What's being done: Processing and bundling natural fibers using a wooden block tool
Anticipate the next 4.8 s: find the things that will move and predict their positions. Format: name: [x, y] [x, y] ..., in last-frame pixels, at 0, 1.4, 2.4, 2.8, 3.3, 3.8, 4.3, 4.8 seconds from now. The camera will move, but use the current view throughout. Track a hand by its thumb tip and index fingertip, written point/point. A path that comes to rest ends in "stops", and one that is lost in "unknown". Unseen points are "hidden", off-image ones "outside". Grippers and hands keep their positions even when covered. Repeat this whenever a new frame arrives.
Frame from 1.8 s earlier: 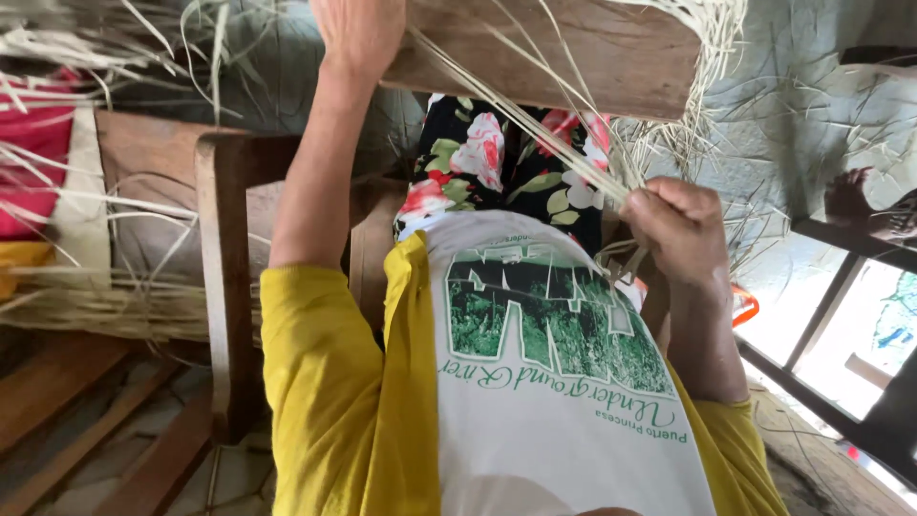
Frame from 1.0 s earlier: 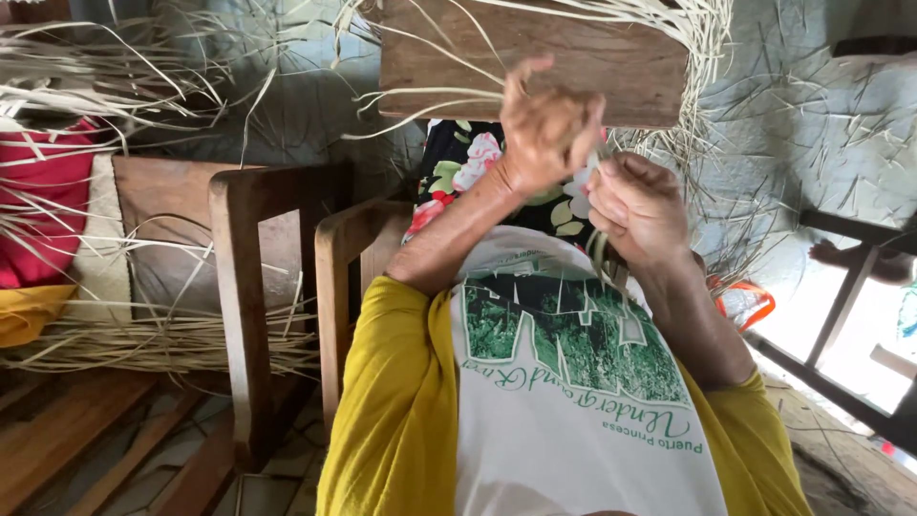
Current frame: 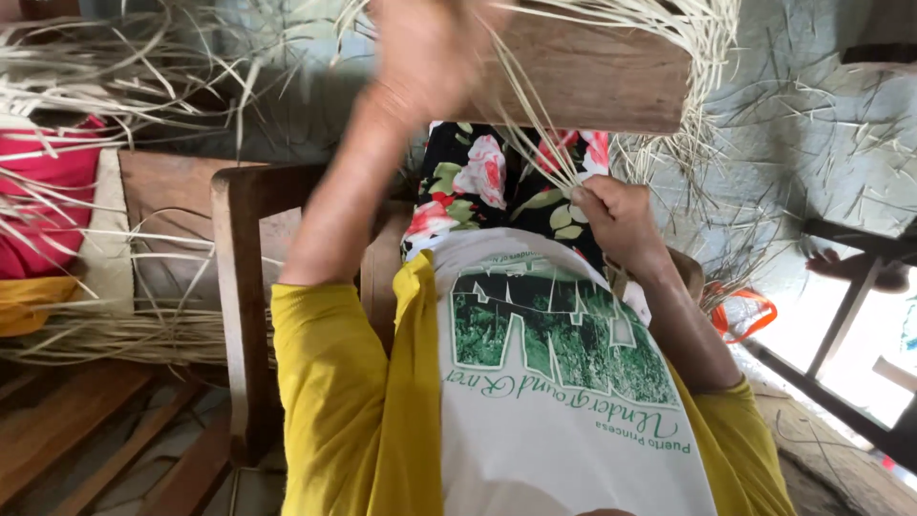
small bunch of pale fiber strips: [545, 143] [581, 162] [561, 147] [516, 134] [553, 170] [590, 165] [575, 157] [551, 164]
small flat wooden block tool: hidden hidden hidden [608, 164] [474, 27] [501, 54] [530, 83] [580, 123]
left hand: outside/[460, 23] [548, 137]/[564, 101] unknown
right hand: [574, 192]/[587, 218] [619, 191]/[606, 204] [602, 222]/[605, 246] [591, 194]/[593, 213] [622, 259]/[614, 270] [621, 194]/[608, 205] [598, 207]/[593, 221] [592, 225]/[596, 249]

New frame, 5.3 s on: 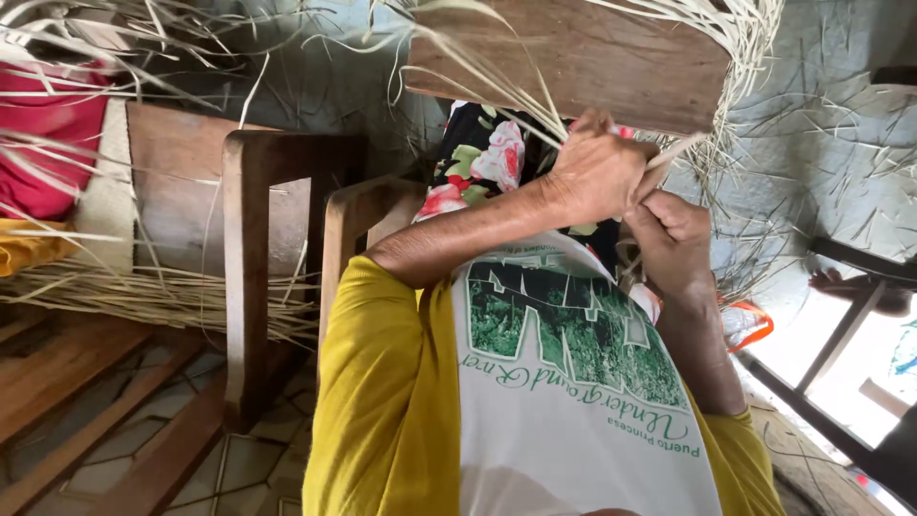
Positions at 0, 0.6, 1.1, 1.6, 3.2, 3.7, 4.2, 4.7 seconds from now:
small bunch of pale fiber strips: [552, 129] [591, 185] [578, 159] [499, 121] [557, 108] [606, 159] [595, 147] [524, 122]
small flat wooden block tool: [662, 158] [496, 22] [565, 88] [621, 122] hidden [539, 51] [595, 113] [639, 162]
left hand: [657, 170]/[629, 177] [510, 19]/[494, 38] [573, 105]/[582, 50] [595, 134]/[584, 145] [657, 223]/[653, 183] [568, 23]/[545, 78] [551, 16]/[516, 35] [643, 162]/[606, 179]
right hand: [626, 205]/[620, 217] [680, 295]/[681, 271] [618, 193]/[645, 144] [587, 173]/[603, 195] [635, 185]/[648, 213] [630, 219]/[617, 236] [615, 206]/[614, 226] [602, 189]/[613, 222]

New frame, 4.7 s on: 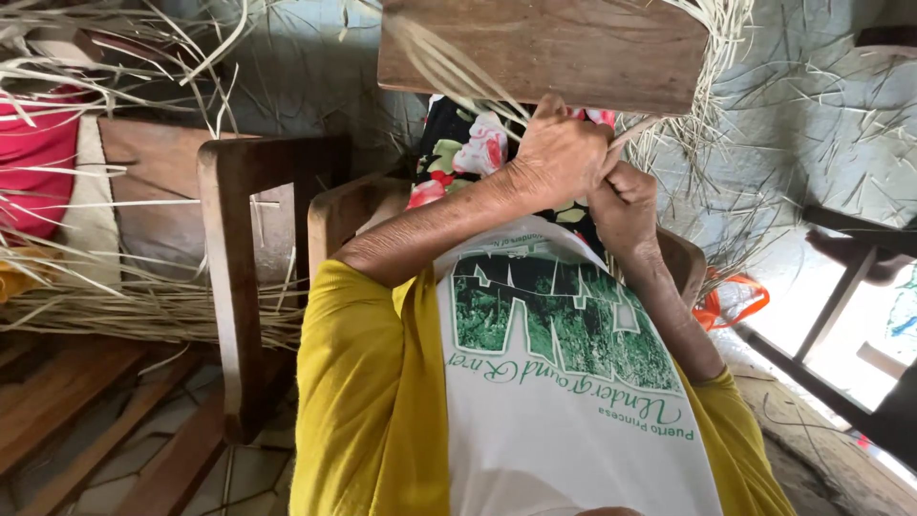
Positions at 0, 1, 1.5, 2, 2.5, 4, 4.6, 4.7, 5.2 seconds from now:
small bunch of pale fiber strips: [502, 107] [585, 118] [544, 95] [541, 106] [532, 111] [515, 118] [514, 102] [519, 110] [526, 94]
small flat wooden block tool: [622, 140] [558, 150] [529, 155] [523, 159] [516, 157] [483, 128] [435, 78] [456, 88] [497, 106]
right hand: [586, 171]/[599, 204] [611, 175]/[607, 183] [571, 149]/[566, 166] [567, 146]/[562, 162] [556, 147]/[551, 158] [547, 163]/[541, 170] [571, 161]/[566, 153] [576, 151]/[571, 114] [542, 134]/[539, 122]

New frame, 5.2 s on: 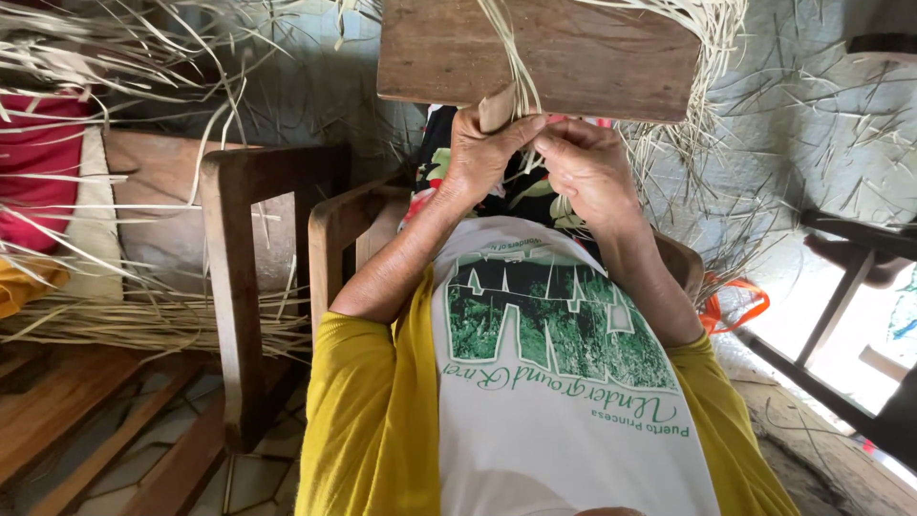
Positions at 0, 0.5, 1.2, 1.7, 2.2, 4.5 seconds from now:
small bunch of pale fiber strips: [526, 103] [547, 114] [523, 96] [526, 99] [549, 119] [519, 114]
small flat wooden block tool: [497, 115] [468, 73] [482, 102] [481, 117] [414, 28] [594, 196]
left hand: [543, 118]/[534, 122] [506, 85]/[466, 72] [532, 108]/[529, 114] [531, 108]/[521, 122] [447, 29]/[412, 52] [627, 190]/[634, 153]
right hand: [542, 142]/[539, 131] [556, 140]/[550, 135] [533, 125]/[534, 121] [534, 127]/[529, 142] [582, 146]/[585, 89] [623, 158]/[618, 163]

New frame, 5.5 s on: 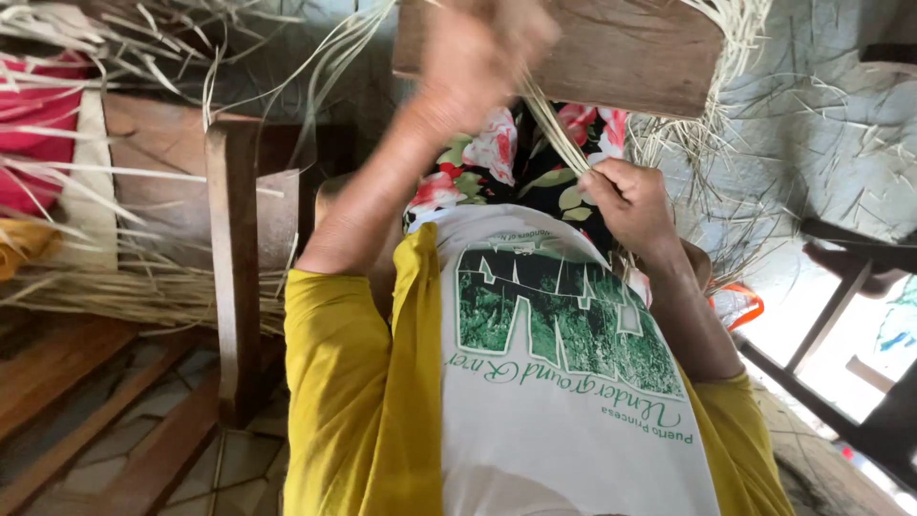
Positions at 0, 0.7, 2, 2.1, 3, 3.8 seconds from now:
small bunch of pale fiber strips: [552, 132] [557, 138] [549, 137] [550, 134] [561, 165] [460, 92]
small flat wooden block tool: hidden [538, 34] hidden hidden [473, 6] [581, 94]
left hand: [546, 33]/[543, 33] [533, 39]/[548, 9] unknown
right hand: [585, 176]/[578, 189] [598, 199]/[586, 211] [605, 216]/[599, 235] [602, 205]/[598, 222] [641, 258]/[630, 261] [547, 150]/[553, 165]

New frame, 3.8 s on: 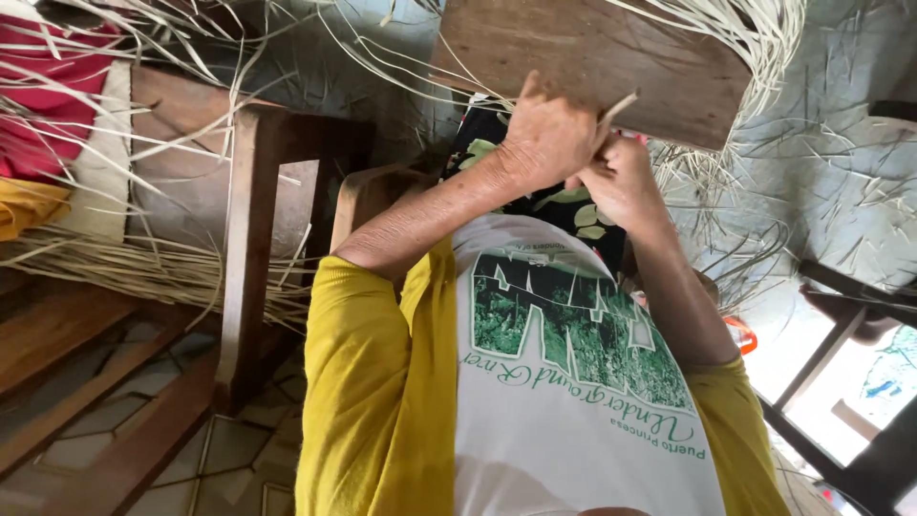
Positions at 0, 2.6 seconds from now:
small bunch of pale fiber strips: [494, 100] [609, 161]
right hand: [572, 165]/[577, 180] [632, 230]/[625, 248]

